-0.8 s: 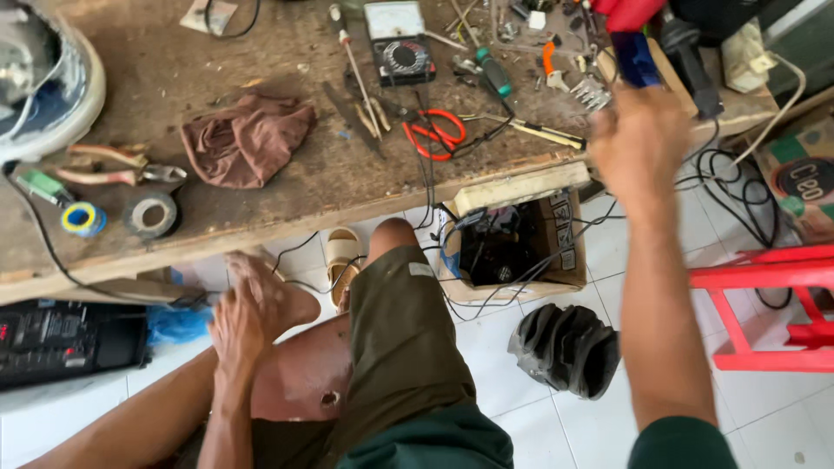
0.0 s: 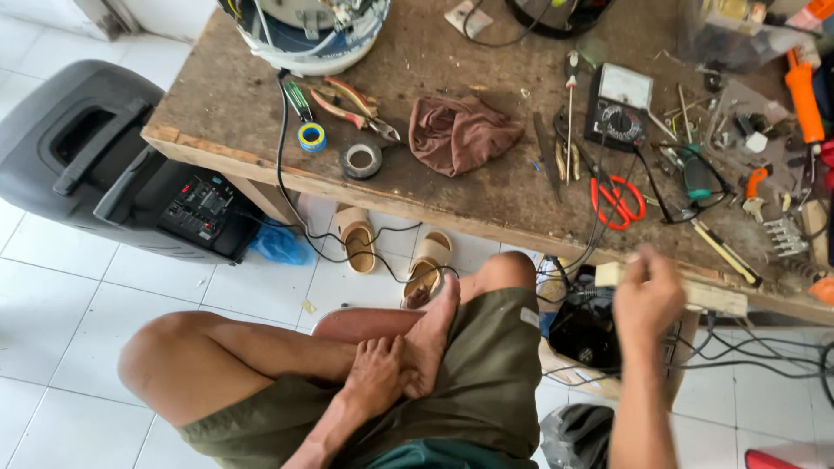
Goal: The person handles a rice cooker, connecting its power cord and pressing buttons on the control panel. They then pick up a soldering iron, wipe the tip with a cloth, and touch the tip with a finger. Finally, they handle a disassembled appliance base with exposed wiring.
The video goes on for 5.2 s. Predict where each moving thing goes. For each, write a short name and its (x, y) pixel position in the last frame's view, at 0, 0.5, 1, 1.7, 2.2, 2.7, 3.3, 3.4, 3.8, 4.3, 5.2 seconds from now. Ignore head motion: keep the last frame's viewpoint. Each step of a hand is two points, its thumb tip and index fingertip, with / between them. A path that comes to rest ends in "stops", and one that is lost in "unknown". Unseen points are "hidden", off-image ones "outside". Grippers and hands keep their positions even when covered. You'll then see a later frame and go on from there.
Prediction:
white floral rice cooker body: (308, 20) (308, 20) (308, 20) (308, 20) (308, 20) (308, 20) (312, 3) outside outside (383, 22) (406, 58)
white plastic cooker base cover: hidden hidden hidden hidden hidden hidden hidden hidden hidden (382, 117) (405, 162)
orange-handled pliers: (358, 111) (358, 111) (358, 111) (358, 111) (368, 115) (482, 106) stops
blue and yellow solder spool: (311, 135) (311, 135) (311, 135) (311, 135) (311, 135) (311, 135) (292, 140) (288, 140) (283, 128) (283, 128) hidden
brown cloth: (461, 133) (461, 133) (461, 133) (461, 133) (466, 125) (525, 107) stops
small green circuit board: (297, 100) (297, 100) (297, 100) (297, 100) (297, 100) (297, 100) (273, 88) (270, 77) (264, 43) (264, 43) hidden
black power cord: (287, 195) (287, 195) (300, 233) (269, 144) (269, 144) (269, 144) (269, 144) (269, 144) (269, 144) (360, 170) (416, 196)
left hand: (411, 380)/(402, 345) (327, 229)/(301, 203) (318, 245)/(314, 243) (233, 108)/(217, 90) (275, 114)/(256, 92) (259, 69)/(232, 48) (284, 132)/(255, 90) (289, 119)/(253, 76) outside (297, 43)/(281, 12) outside
right hand: (638, 268)/(641, 255) (514, 342)/(523, 325) (551, 344)/(562, 330) (384, 141)/(386, 117) (377, 153)/(380, 130) (411, 94)/(420, 77) (356, 49)/(371, 59) (358, 48)/(370, 55) (364, 49)/(359, 39) (435, 96)/(425, 86) (449, 174)/(467, 120)

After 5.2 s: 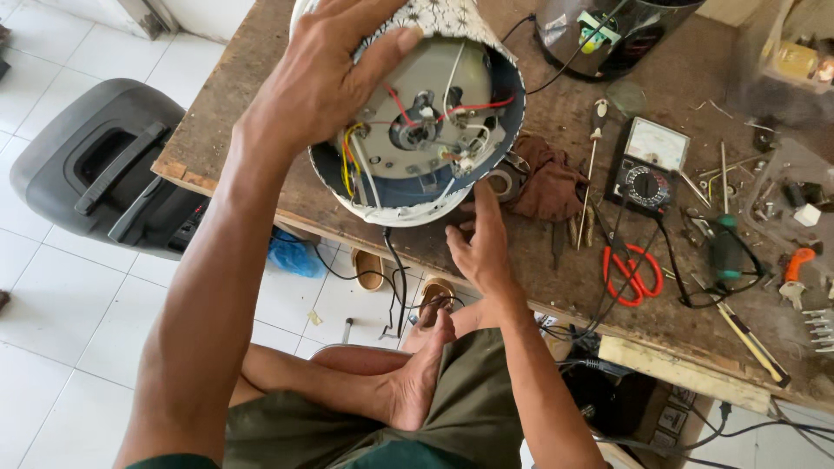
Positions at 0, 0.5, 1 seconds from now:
white floral rice cooker body: (414, 111) (378, 75) (373, 63)
white plastic cooker base cover: (407, 216) (398, 190) (459, 198)
black power cord: (401, 280) (393, 279) (492, 282)
left hand: (410, 41)/(410, 3) outside outside
right hand: (452, 230)/(475, 178) (437, 194)/(465, 147) (516, 222)/(552, 165)

